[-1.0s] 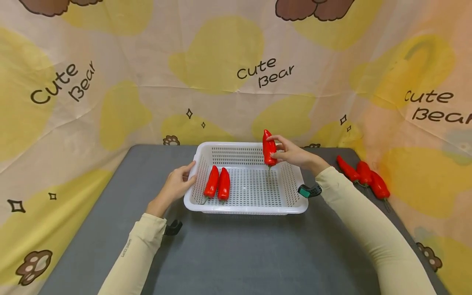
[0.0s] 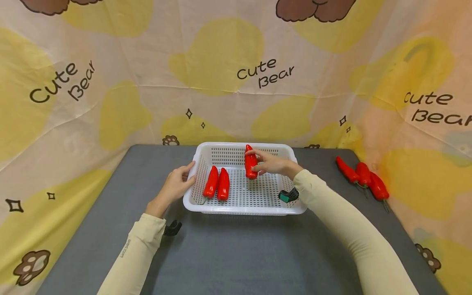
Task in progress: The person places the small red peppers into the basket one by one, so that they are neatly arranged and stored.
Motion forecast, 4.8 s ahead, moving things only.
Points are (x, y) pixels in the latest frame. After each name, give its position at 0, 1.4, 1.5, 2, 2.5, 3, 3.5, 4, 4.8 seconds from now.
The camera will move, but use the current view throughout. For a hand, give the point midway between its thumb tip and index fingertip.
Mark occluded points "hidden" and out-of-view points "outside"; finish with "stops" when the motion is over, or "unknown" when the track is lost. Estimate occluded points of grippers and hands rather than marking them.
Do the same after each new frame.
small red pepper: (251, 162) (236, 183) stops
right hand: (246, 162) (229, 182) (229, 182) (227, 179) (232, 175) (237, 169) (245, 162) (254, 159) (273, 151)

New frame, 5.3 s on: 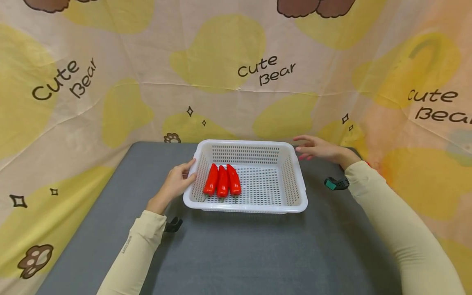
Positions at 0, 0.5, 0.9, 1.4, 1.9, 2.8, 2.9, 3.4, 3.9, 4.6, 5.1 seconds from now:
small red pepper: (348, 168) (348, 168) (348, 168) (348, 168) (347, 170) (343, 172) (343, 172) (337, 167) (326, 155) (304, 141) (278, 142)
right hand: (293, 145) (318, 144) (335, 149) (345, 158) (346, 163) (343, 174) (341, 173) (333, 170) (324, 155) (302, 143) (275, 144)

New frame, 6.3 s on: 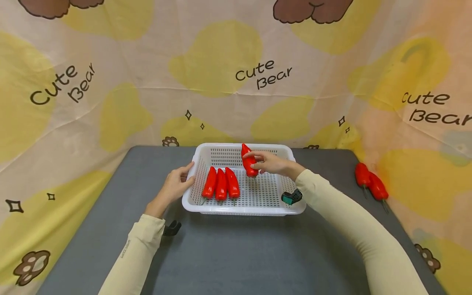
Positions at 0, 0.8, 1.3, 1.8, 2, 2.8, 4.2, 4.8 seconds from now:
small red pepper: (249, 161) (244, 167) (241, 169) (241, 173) (243, 173) (243, 179) stops
right hand: (244, 164) (239, 169) (236, 173) (236, 176) (238, 175) (238, 181) (237, 175) (239, 172)

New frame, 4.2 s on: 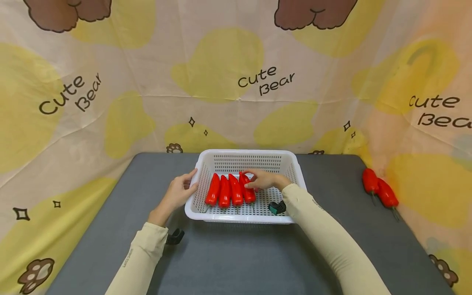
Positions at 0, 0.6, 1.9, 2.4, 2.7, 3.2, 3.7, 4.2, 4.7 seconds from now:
small red pepper: (370, 181) (370, 181) (370, 181) (370, 181) (370, 181) (370, 181) (367, 181) (363, 180) (355, 181)
right hand: (240, 181) (243, 178) (292, 150) (322, 156) (334, 161) (356, 165) (363, 177) (361, 181) (357, 184)

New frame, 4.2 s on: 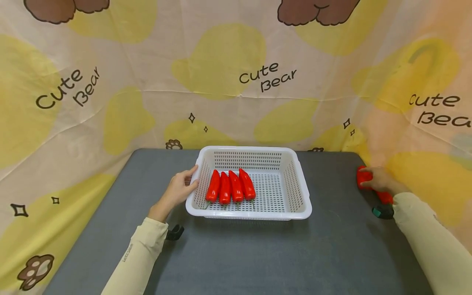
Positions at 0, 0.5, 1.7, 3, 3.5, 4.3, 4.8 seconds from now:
small red pepper: (364, 178) (357, 179) (351, 156) (338, 154) (330, 155) (313, 151) (304, 146)
right hand: (360, 178) (356, 181) (355, 146) (341, 137) (339, 139) (324, 143) (320, 142)

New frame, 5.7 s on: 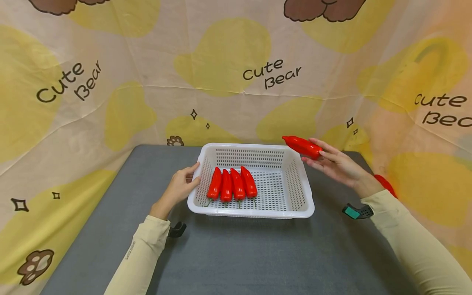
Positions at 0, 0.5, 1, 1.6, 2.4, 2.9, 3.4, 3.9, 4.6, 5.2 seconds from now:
small red pepper: (302, 147) (296, 148) (294, 149) (282, 156) (270, 167) (265, 170) (263, 177) (262, 184) stops
right hand: (312, 145) (308, 145) (297, 150) (282, 155) (265, 165) (260, 169) (256, 176) (256, 182) (257, 183) (266, 167)

